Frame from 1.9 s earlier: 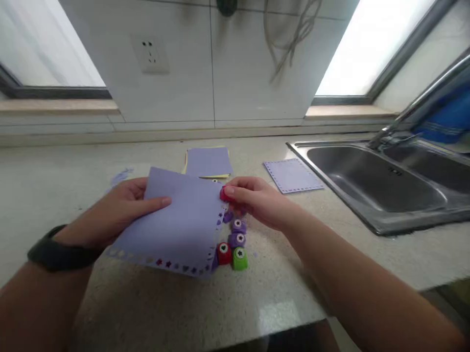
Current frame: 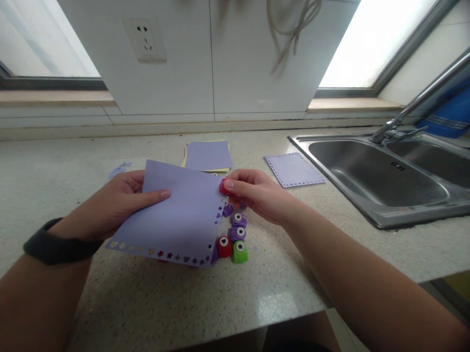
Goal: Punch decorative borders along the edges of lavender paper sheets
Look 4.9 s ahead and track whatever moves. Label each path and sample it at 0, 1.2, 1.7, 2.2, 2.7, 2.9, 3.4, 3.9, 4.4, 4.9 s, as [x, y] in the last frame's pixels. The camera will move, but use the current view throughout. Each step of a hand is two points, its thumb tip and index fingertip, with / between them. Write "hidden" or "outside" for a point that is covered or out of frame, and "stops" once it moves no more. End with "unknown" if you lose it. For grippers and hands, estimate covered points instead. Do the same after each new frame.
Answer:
lavender paper sheet with punched edges: [173, 215] [174, 215] [176, 216] [177, 215] [178, 214] [177, 217] [177, 216] [176, 207] [176, 214] [185, 235]
red craft punch: [226, 187] [226, 188] [227, 188] [229, 186] [235, 188] [235, 191] [234, 189] [240, 174] hidden hidden
left hand: [170, 198]/[179, 181] [172, 199]/[180, 182] [171, 201]/[180, 181] [175, 198]/[181, 182] [169, 196]/[174, 184] [168, 196]/[172, 189] [165, 192]/[170, 185] [164, 184]/[167, 176] [169, 188]/[173, 180] [182, 209]/[192, 189]
right hand: [223, 183]/[226, 191] [222, 185]/[228, 191] [221, 185]/[227, 191] [219, 186]/[230, 190] [220, 196]/[237, 189] [221, 199]/[239, 190] [221, 200]/[236, 189] [237, 167]/[239, 177] [236, 181]/[239, 186] [216, 200]/[217, 204]

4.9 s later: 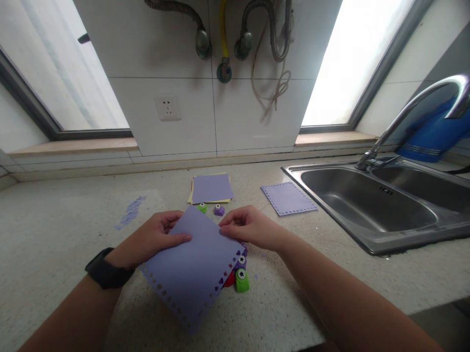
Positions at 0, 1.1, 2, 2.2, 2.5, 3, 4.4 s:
lavender paper sheet with punched edges: [194, 262] [211, 185] [214, 191] [214, 190] [205, 192] [201, 193] [190, 170]
green craft punch: [242, 281] [242, 281] [242, 281] [242, 281] [242, 281] [242, 281] [240, 205]
left hand: [192, 239]/[199, 221] [195, 216]/[201, 217] [192, 216]/[194, 224] [193, 218]/[197, 227] [201, 223]/[203, 231] [198, 222]/[202, 225] [210, 199]/[208, 201]
right hand: [219, 231]/[220, 233] [221, 212]/[228, 211] [224, 208]/[230, 217] [223, 209]/[229, 215] [220, 213]/[224, 213] [229, 208]/[234, 210] [239, 213]/[239, 203]

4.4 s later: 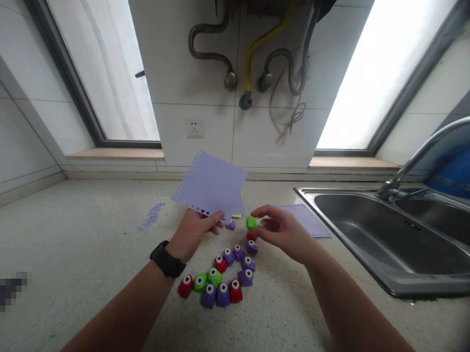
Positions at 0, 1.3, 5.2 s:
lavender paper sheet with punched edges: [211, 186] [194, 217] [219, 244]
green craft punch: [253, 223] [268, 233] hidden
left hand: [226, 214]/[223, 215] [223, 228]/[220, 232] [223, 232]/[225, 229]
right hand: [252, 231]/[252, 221] [257, 248]/[275, 223] [242, 232]/[240, 226]

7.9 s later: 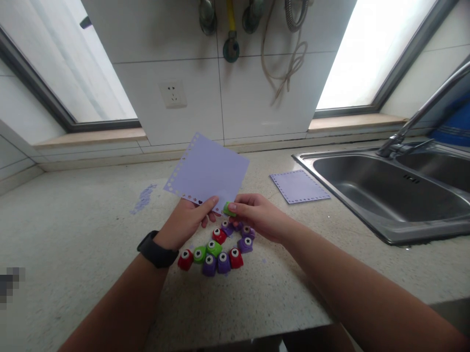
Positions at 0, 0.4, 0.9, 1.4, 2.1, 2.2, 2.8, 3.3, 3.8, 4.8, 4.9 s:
lavender paper sheet with punched edges: [208, 174] [208, 172] [207, 172] [207, 172] [208, 170] [209, 171] [211, 170] [209, 168] [203, 168] [223, 178] [224, 177]
green craft punch: [230, 209] [229, 210] [228, 211] [228, 211] [229, 211] [229, 211] [234, 212] [232, 214] [243, 197] hidden hidden
left hand: [220, 197]/[215, 212] [220, 198]/[217, 212] [221, 198]/[216, 213] [221, 197]/[217, 212] [222, 198]/[219, 210] [222, 198]/[219, 211] [223, 200]/[221, 213] [222, 199]/[221, 213] [216, 195]/[215, 205] [215, 201]/[216, 202] [215, 201]/[217, 201]
right hand: [227, 206]/[228, 213] [226, 207]/[226, 212] [226, 208]/[227, 214] [226, 208]/[228, 214] [225, 210]/[230, 215] [224, 211]/[230, 215] [223, 217]/[228, 215] [223, 217]/[228, 213] [239, 191]/[244, 198] [242, 203]/[242, 205] [241, 206]/[240, 207]

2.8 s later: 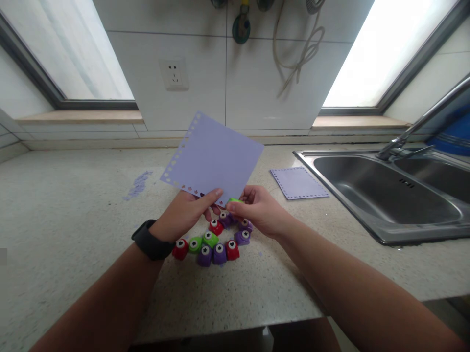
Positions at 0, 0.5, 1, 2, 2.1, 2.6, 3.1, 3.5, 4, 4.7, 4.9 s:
lavender paper sheet with punched edges: [213, 158] [211, 156] [204, 156] [225, 168] [225, 167] [227, 170] [228, 172] [231, 168] [233, 166] [222, 176] [218, 170]
green craft punch: [235, 204] [233, 206] [245, 189] hidden hidden [242, 203] stops
left hand: [224, 191]/[221, 205] [223, 190]/[221, 205] [217, 185]/[215, 196] [215, 192]/[215, 193] [215, 192]/[216, 192] [213, 189]/[215, 190] [210, 188]/[212, 193] [204, 184]/[206, 188] [210, 190]/[209, 190] [215, 198]/[211, 204] [211, 191]/[210, 196]
right hand: [224, 208]/[228, 207] [224, 208]/[228, 205] [241, 182]/[245, 190] [242, 196]/[241, 198] [240, 199]/[239, 200] [254, 182]/[248, 183] [250, 175]/[250, 183] [255, 172]/[253, 177] [256, 170]/[254, 176] [249, 176]/[248, 182] [250, 175]/[248, 174]

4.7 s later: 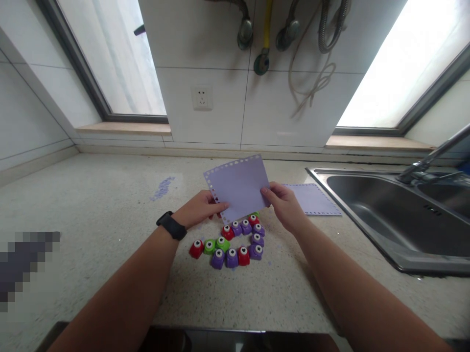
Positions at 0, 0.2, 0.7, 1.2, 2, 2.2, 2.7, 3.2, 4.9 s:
lavender paper sheet with punched edges: [239, 187] [235, 181] [223, 168] [220, 167] [230, 184] [237, 194] [238, 200] [233, 202] [221, 190]
purple craft punch: [246, 226] [246, 226] [246, 227] [256, 191] [263, 200] [264, 201] [267, 203] [267, 206] [276, 192]
left hand: [231, 205]/[226, 210] [228, 199]/[226, 203] [225, 191]/[222, 196] [227, 192]/[224, 196] [235, 204]/[231, 209] [230, 203]/[232, 207] [217, 195]/[232, 195] [227, 200]/[230, 197] [214, 189]/[213, 183]
right hand: [263, 189]/[261, 194] [263, 187]/[262, 187] [245, 230]/[246, 223] [258, 193]/[254, 186] [253, 200]/[250, 190] [261, 190]/[259, 192] [262, 188]/[265, 203] [259, 194]/[263, 207] [264, 205]/[267, 187]

